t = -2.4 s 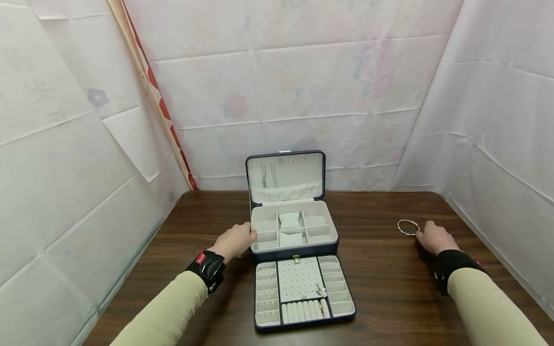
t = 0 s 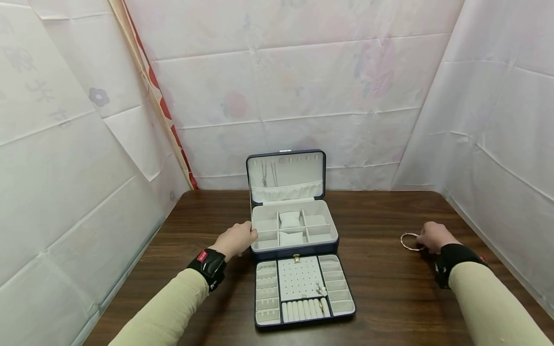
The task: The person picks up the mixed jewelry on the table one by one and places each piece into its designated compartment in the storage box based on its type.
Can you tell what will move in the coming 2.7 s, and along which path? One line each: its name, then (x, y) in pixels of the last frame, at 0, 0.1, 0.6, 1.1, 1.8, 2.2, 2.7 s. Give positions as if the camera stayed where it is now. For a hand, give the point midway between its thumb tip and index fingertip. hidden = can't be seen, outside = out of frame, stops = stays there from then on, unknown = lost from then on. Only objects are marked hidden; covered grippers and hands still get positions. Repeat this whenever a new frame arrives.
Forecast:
thin silver bangle bracelet: (413, 241) (412, 240) (401, 220) (381, 198) (343, 192) (328, 200) hidden
right hand: (417, 243) (416, 241) (406, 216) (387, 194) (348, 186) (326, 192) unknown

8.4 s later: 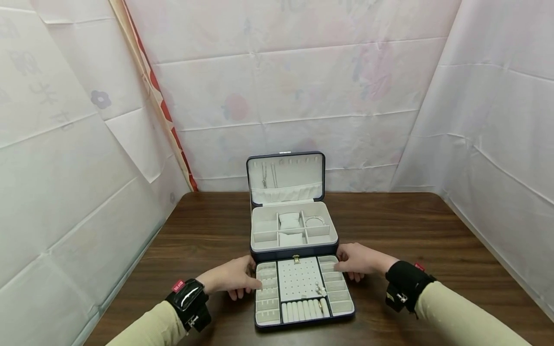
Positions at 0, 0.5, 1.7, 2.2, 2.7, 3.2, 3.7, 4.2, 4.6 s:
navy jewelry tray with white compartments: (303, 290) (303, 291) (309, 297) (306, 292) (302, 276) (297, 254) (293, 236) (295, 225) hidden
left hand: (252, 282) (252, 281) (260, 282) (259, 276) (253, 257) (249, 239) (249, 221) (251, 208) unknown
right hand: (330, 268) (330, 268) (328, 266) (328, 260) (327, 243) (322, 226) (318, 213) (319, 202) unknown

